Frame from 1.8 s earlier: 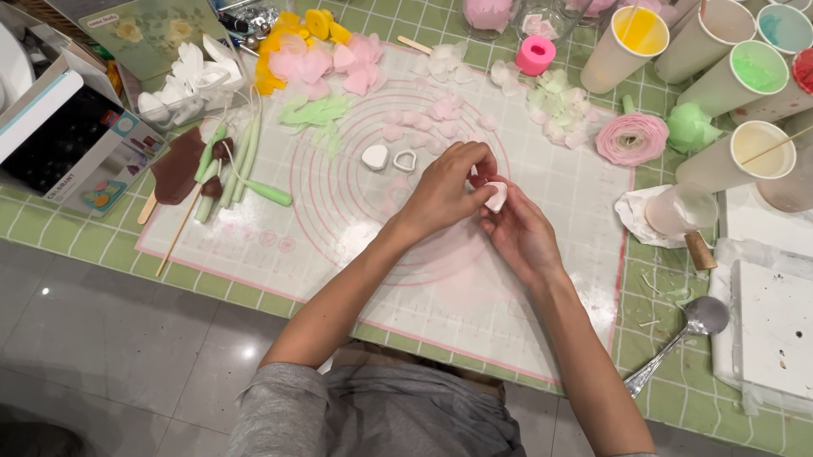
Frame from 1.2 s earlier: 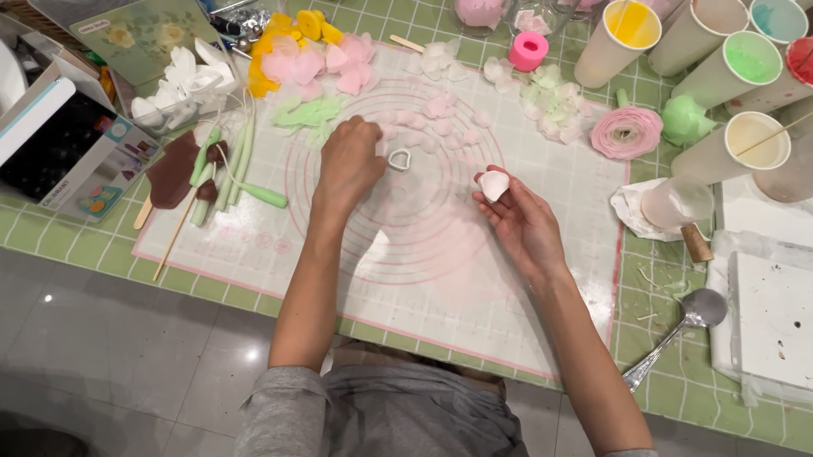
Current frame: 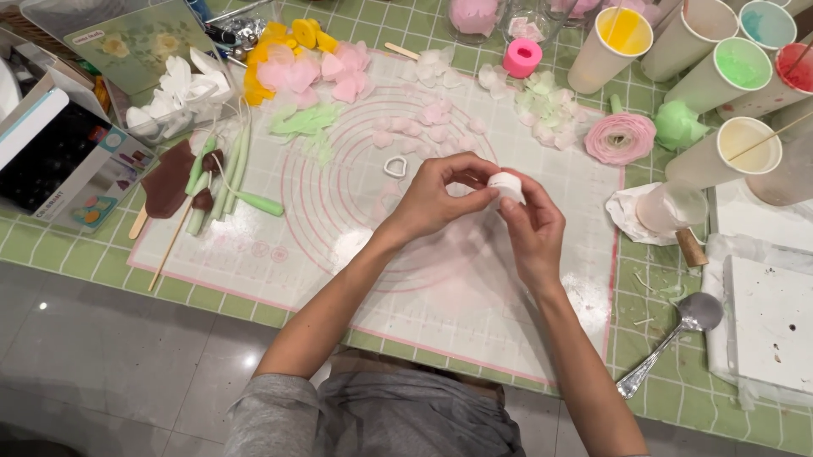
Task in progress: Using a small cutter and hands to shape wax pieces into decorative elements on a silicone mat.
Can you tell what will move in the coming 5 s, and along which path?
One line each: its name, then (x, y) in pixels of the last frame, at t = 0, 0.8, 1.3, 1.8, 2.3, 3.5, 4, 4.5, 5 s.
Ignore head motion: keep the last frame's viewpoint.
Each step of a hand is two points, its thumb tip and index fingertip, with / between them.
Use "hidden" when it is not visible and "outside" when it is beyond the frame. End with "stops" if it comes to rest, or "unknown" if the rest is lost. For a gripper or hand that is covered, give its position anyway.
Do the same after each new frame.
white petal-shaped ring cutter: (395, 166) (395, 166) (395, 166) (395, 166) (395, 166) (395, 166) (395, 166) (398, 175) (409, 260)
white petal mold, smooth top half: (506, 183) (504, 188) (502, 188) (491, 186) (370, 168) (358, 187) stops
white petal mold, contoured base half: (508, 194) (502, 203) (500, 202) (498, 197) (504, 192) (508, 183) (549, 195) (544, 205) (460, 258)
thin pale pink wax petal: hidden hidden hidden hidden (504, 190) (473, 170) hidden hidden hidden
left hand: (493, 194)/(498, 176) (502, 204)/(501, 182) (499, 206)/(501, 183) (488, 211)/(489, 174) (375, 185)/(366, 163) (464, 167)/(461, 161) (368, 147)/(364, 135) (404, 190)/(397, 168) (417, 277)/(414, 243)
right hand: (505, 201)/(506, 173) (514, 196)/(506, 176) (511, 196)/(503, 176) (517, 192)/(497, 174) (522, 188)/(496, 173) (525, 185)/(511, 178) (574, 174)/(556, 172) (544, 179)/(539, 174) (429, 268)/(424, 245)

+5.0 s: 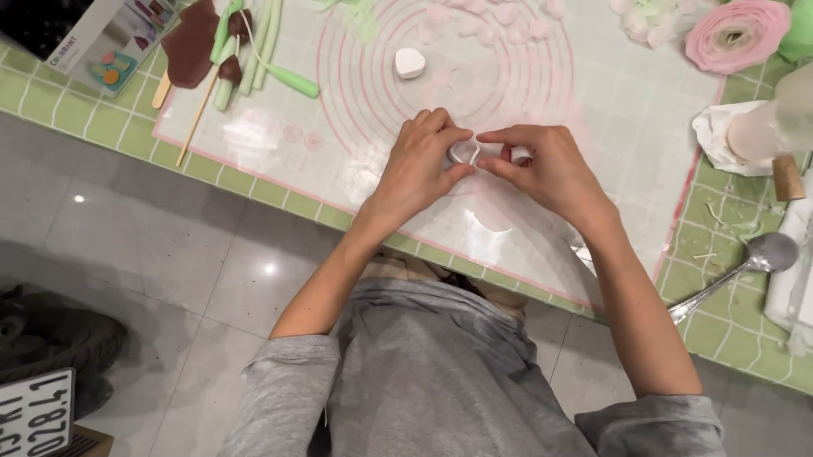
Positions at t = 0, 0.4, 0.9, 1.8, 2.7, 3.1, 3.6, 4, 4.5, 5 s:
white petal-shaped ring cutter: (464, 151) (465, 156) (467, 156) (465, 158) (462, 149) (458, 154) (458, 162) (455, 157) (465, 116) (498, 146)
white petal mold, contoured base half: (521, 155) (515, 159) (509, 154) hidden hidden (514, 171) (514, 176) (515, 177) (525, 171) (553, 176)
left hand: (468, 173)/(470, 135) (469, 176)/(470, 133) (458, 164)/(458, 152) (452, 162)/(448, 156) (464, 167)/(462, 141) (462, 172)/(464, 142) (458, 178)/(456, 161) (460, 176)/(453, 162) (469, 123)/(475, 123) (502, 147)/(517, 139)
right hand: (484, 163)/(481, 136) (485, 166)/(478, 140) (476, 169)/(479, 148) (474, 170)/(476, 153) (477, 183)/(485, 142) (475, 186)/(482, 144) (476, 188)/(482, 146) (476, 191)/(482, 148) (483, 174)/(493, 122) (510, 160)/(512, 136)

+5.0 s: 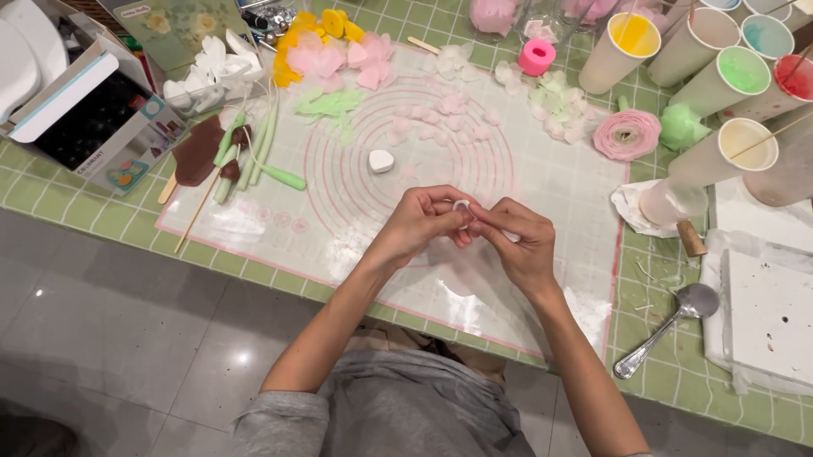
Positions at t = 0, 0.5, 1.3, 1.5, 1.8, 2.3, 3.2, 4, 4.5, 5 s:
white petal-shaped ring cutter: (462, 213) (450, 218) (389, 212) (375, 210) stops
white petal mold, smooth top half: (380, 161) (380, 161) (380, 161) (380, 161) (380, 161) (380, 161) (380, 161) (473, 176) (480, 179) (480, 188)
white petal mold, contoured base half: (511, 236) (504, 227) (482, 225) (479, 220) (477, 224) (479, 220) (456, 200) hidden hidden (476, 202)
thin pale pink wax petal: hidden (459, 213) (456, 196) (474, 216) hidden hidden (455, 197) hidden hidden hidden
left hand: (466, 214)/(478, 208) (454, 211)/(450, 210) (446, 199)/(444, 198) (464, 217)/(459, 216) (472, 222)/(464, 218) (470, 215)/(469, 213) (455, 194)/(445, 191) (474, 193)/(479, 146) (477, 196)/(485, 155) (471, 191)/(476, 183)
right hand: (474, 225)/(473, 205) (472, 217)/(465, 214) (486, 195)/(463, 194) (496, 196)/(462, 188) (496, 192)/(461, 193) (500, 189)/(462, 185) (472, 200)/(453, 188) (492, 184)/(470, 177) (487, 187)/(475, 176) (485, 195)/(479, 177)

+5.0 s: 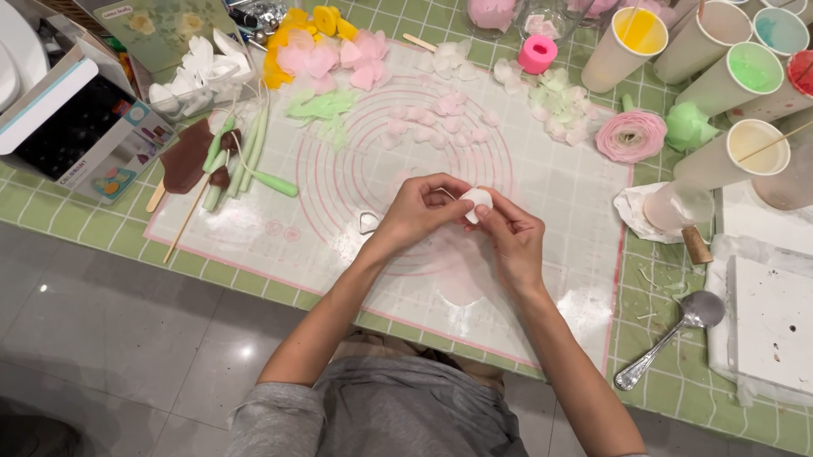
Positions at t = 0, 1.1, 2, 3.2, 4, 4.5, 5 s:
white petal-shaped ring cutter: (368, 222) (368, 222) (368, 222) (368, 222) (362, 221) (437, 219) (439, 223)
white petal mold, smooth top half: (476, 202) (477, 201) (470, 203) (370, 191) stops
white petal mold, contoured base half: (473, 215) (479, 215) hidden (479, 204) (546, 199) (502, 231) (478, 227)
left hand: (467, 203)/(473, 194) (472, 216)/(470, 200) (468, 224)/(467, 188) (456, 203)/(451, 196) (360, 231)/(354, 208) (442, 235)/(435, 201) (439, 235)/(438, 210)
right hand: (483, 208)/(476, 187) (487, 206)/(473, 194) (496, 206)/(474, 192) (488, 206)/(479, 191) (565, 187)/(552, 185) (473, 230)/(468, 215) (450, 231)/(448, 213)

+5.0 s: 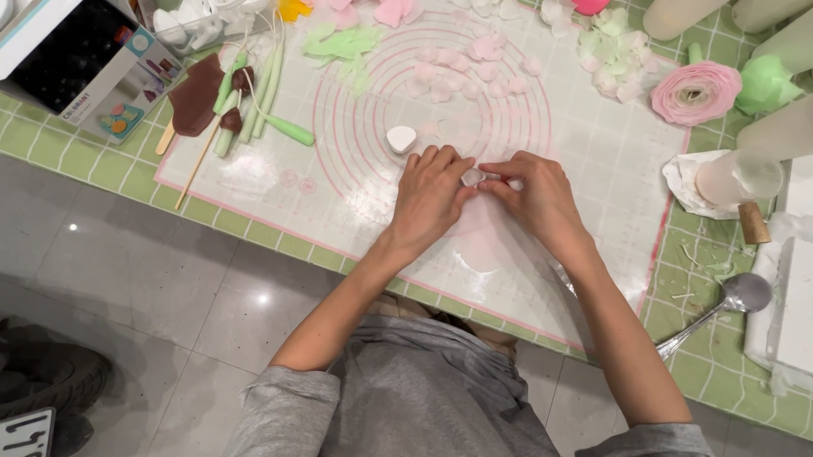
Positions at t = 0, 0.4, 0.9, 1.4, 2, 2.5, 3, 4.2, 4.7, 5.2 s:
white petal-shaped ring cutter: (471, 176) (470, 180) (473, 176) (471, 174) (473, 185) (473, 186) (470, 186) (490, 186) (391, 181) (391, 183)
white petal mold, contoured base half: (514, 184) hidden hidden hidden hidden hidden hidden (544, 201) (553, 194) (519, 189)
left hand: (470, 190)/(472, 162) (460, 185)/(456, 179) (461, 188)/(454, 183) (470, 191)/(464, 170) (468, 195)/(474, 175) (463, 196)/(477, 177) (462, 190)/(471, 188) (494, 177)/(492, 169) (386, 164)/(393, 152) (490, 176)/(488, 174)
right hand: (482, 187)/(482, 167) (479, 186)/(480, 174) (478, 187)/(476, 177) (486, 186)/(483, 169) (493, 205)/(497, 174) (493, 206)/(499, 173) (492, 206)/(497, 174) (511, 185)/(508, 173) (523, 171)/(513, 174) (553, 163)/(504, 156)

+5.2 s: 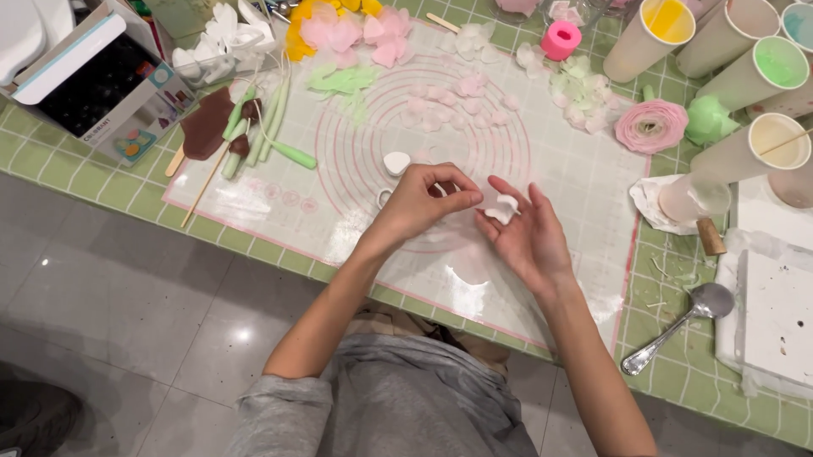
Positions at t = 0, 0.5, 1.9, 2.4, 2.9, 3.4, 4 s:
white petal mold, smooth top half: (396, 163) (396, 163) (500, 199) (508, 201) (501, 210) (505, 206) (496, 211)
white petal mold, contoured base half: (502, 209) (492, 207) hidden (505, 216) (498, 226) stops
left hand: (477, 197)/(474, 195) (488, 204)/(481, 204) (492, 220)/(515, 172) (499, 216)/(504, 187) (495, 217)/(495, 205) (501, 222)/(499, 199) (491, 209)/(488, 204)
right hand: (530, 186)/(488, 181) (510, 199)/(483, 191) (524, 197)/(507, 207) (513, 212)/(513, 189) (508, 218)/(504, 196) (513, 211)/(506, 191) (505, 218)/(497, 197)

